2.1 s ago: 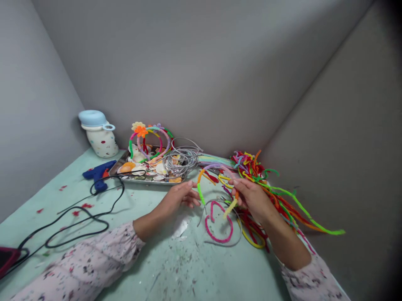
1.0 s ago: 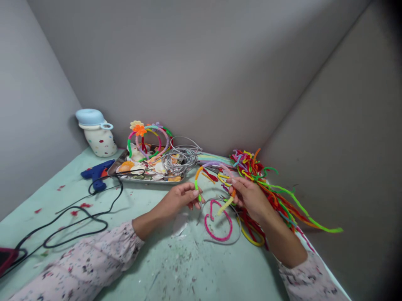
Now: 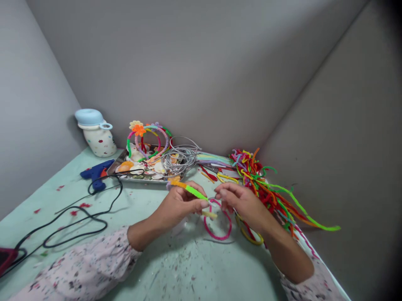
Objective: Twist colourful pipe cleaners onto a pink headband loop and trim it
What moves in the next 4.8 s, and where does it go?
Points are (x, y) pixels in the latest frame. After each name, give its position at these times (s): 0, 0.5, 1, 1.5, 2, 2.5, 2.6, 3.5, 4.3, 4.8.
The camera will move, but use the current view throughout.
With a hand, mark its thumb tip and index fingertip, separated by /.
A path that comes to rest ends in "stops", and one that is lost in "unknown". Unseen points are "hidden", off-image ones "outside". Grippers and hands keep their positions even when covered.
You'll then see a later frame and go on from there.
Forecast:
multicoloured pipe-cleaner headband: (179, 184) (182, 189) (188, 198) (188, 186) (193, 187) (193, 186) (193, 186) (191, 182) (185, 180) (185, 180)
pink pipe-cleaner loop: (217, 221) (217, 221) (217, 221) (217, 221) (217, 220) (215, 215) (210, 211) (205, 212) stops
left hand: (209, 203)/(204, 200) (211, 202)/(209, 203) (206, 200)/(207, 202) (197, 187)/(197, 192) (201, 192)/(202, 196) (200, 192)/(205, 192) (201, 192)/(205, 192) (192, 179)/(195, 178) (190, 185)/(195, 178) (191, 185)/(196, 178)
right hand: (220, 191)/(215, 193) (215, 194)/(214, 200) (213, 201)/(212, 208) (224, 197)/(223, 203) (215, 206)/(208, 201) (221, 195)/(217, 195) (221, 195)/(217, 195) (224, 210)/(222, 205) (238, 180)/(238, 182) (230, 194)/(231, 194)

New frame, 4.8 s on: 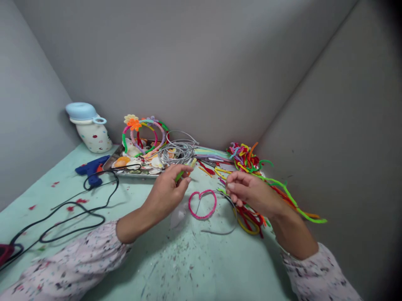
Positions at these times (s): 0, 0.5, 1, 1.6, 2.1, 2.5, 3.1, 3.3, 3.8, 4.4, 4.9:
multicoloured pipe-cleaner headband: (182, 174) (179, 172) (181, 172) (178, 182) (182, 179) (184, 177) (185, 175) (183, 175) (176, 181) stops
tangled bunch of colourful pipe cleaners: (256, 182) (255, 187) (253, 182) (267, 170) (282, 156) (264, 169) (254, 177) (257, 174) (258, 170) (259, 177) (261, 186)
left hand: (188, 179)/(193, 172) (186, 176)/(191, 169) (186, 176)/(192, 169) (200, 203)/(208, 197) (198, 196)/(205, 191) (194, 187)/(199, 186) (193, 185)/(194, 178) (195, 187)/(196, 180) (201, 199)/(204, 193) (201, 204)/(206, 198) (198, 202)/(203, 194)
right hand: (227, 186)/(228, 187) (248, 176)/(246, 174) (252, 183)/(256, 174) (278, 163)/(276, 155) (285, 158)/(287, 151) (278, 165)/(277, 154) (262, 172)/(257, 169) (267, 168)/(263, 164) (268, 165)/(267, 162) (258, 168)/(260, 163) (224, 164)/(221, 164)

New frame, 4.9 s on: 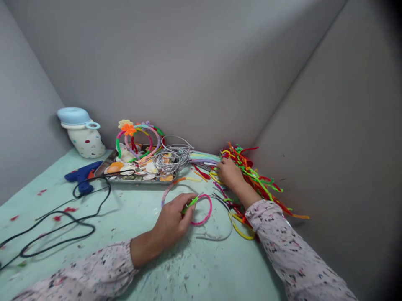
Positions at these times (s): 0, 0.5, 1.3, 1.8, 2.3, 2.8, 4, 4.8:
left hand: (193, 207)/(198, 198) (193, 211)/(201, 198) (201, 205)/(199, 205) (193, 204)/(196, 201) (201, 219)/(206, 209) (194, 204)/(195, 204) (197, 206)/(198, 200) (194, 206)/(194, 214)

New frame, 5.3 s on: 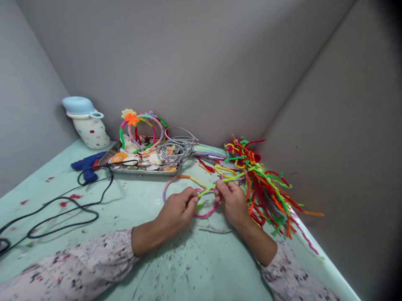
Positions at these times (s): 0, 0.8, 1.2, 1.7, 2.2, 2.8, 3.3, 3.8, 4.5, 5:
lime green pipe cleaner: (221, 183) (217, 181) (217, 182) (216, 184) (220, 177) (214, 179) (216, 185) (215, 188) (213, 188) (212, 186)
left hand: (197, 199)/(196, 206) (199, 203)/(198, 210) (201, 201)/(202, 206) (200, 198)/(200, 204) (202, 200)/(200, 210) (200, 208)/(197, 216) (202, 202)/(197, 211) (202, 207)/(201, 212) (202, 199)/(201, 207) (200, 201)/(198, 208)
right hand: (217, 180)/(217, 190) (214, 180)/(216, 190) (211, 184)/(214, 195) (211, 186)/(209, 191) (211, 186)/(212, 192) (208, 186)/(213, 197) (217, 181)/(212, 182) (219, 178)/(217, 185) (216, 180)/(211, 184) (214, 179)/(211, 183)

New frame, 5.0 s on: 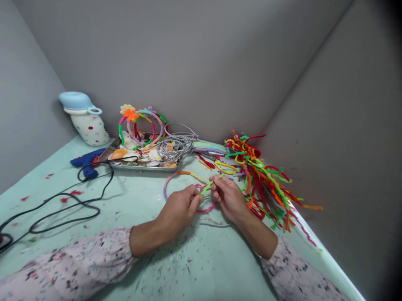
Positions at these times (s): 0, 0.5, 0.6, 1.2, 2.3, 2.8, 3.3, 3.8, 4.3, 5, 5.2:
lime green pipe cleaner: (213, 182) (216, 185) (216, 186) (217, 181) (222, 174) (225, 170) (225, 170) (234, 181) (240, 198) (236, 211) (235, 218)
left hand: (201, 197)/(199, 204) (204, 200)/(201, 208) (204, 202)/(201, 209) (202, 194)/(199, 203) (201, 193)/(198, 202) (202, 195)/(200, 201) (201, 205)/(202, 198) (196, 190)/(197, 188) (197, 185)/(198, 182) (197, 186)/(201, 186) (197, 186)/(201, 188)
right hand: (215, 175)/(211, 179) (224, 173)/(220, 176) (223, 173)/(220, 177) (226, 170)/(221, 174) (212, 181)/(211, 188) (212, 181)/(211, 188) (216, 180)/(216, 180) (219, 177)/(221, 177) (211, 185)/(216, 187) (206, 193)/(210, 193) (205, 193)/(208, 192)

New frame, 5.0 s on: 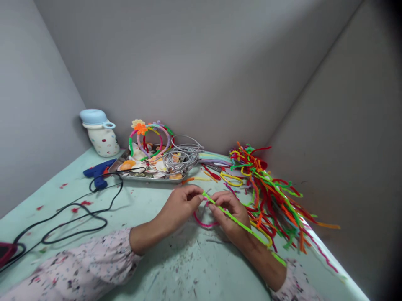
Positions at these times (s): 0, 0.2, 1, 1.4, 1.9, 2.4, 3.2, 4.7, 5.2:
lime green pipe cleaner: (244, 227) (243, 234) (244, 240) (244, 240) (242, 242) (219, 251) (223, 191) (222, 182) (226, 182)
left hand: (203, 198)/(207, 199) (203, 199)/(207, 200) (202, 203)/(207, 202) (200, 203)/(205, 203) (199, 204)/(204, 205) (200, 206)/(206, 206) (200, 210)/(206, 211) stops
right hand: (212, 205)/(216, 206) (211, 206)/(215, 205) (209, 209)/(210, 210) (209, 210)/(210, 210) (211, 208)/(209, 205) (209, 206)/(206, 200) (207, 207)/(208, 207) (211, 204)/(212, 210) (211, 204)/(211, 208)

